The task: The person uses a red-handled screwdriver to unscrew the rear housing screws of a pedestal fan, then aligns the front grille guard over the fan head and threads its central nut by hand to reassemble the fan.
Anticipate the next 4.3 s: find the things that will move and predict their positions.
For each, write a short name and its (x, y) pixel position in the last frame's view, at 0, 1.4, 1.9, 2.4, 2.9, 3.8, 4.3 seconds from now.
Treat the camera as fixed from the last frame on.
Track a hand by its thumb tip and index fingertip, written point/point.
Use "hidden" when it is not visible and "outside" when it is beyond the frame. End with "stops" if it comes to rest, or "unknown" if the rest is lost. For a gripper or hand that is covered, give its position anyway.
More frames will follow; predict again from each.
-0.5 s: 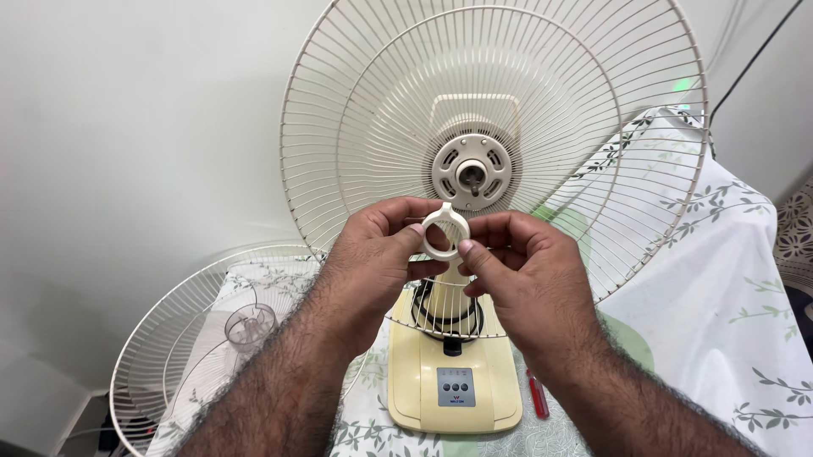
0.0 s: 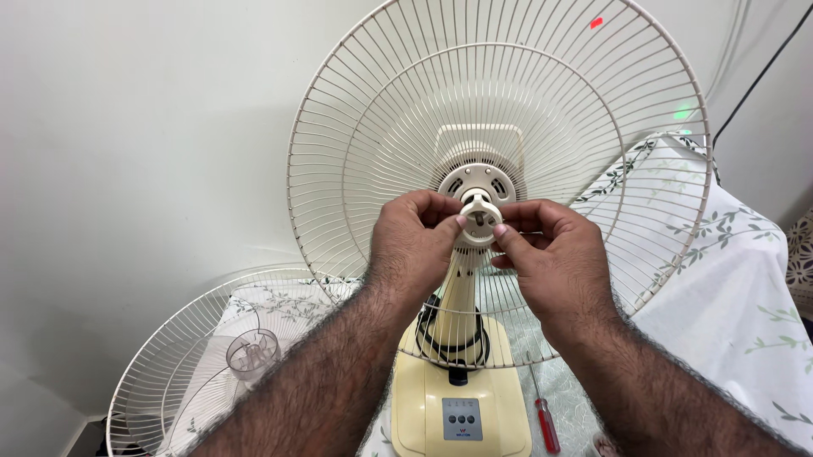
right hand: (497, 227)/(493, 218) (498, 231)/(509, 201) (500, 229)/(499, 204) (502, 224)/(497, 216) (479, 246)/(482, 255) (501, 231)/(503, 187) (484, 238)/(500, 221)

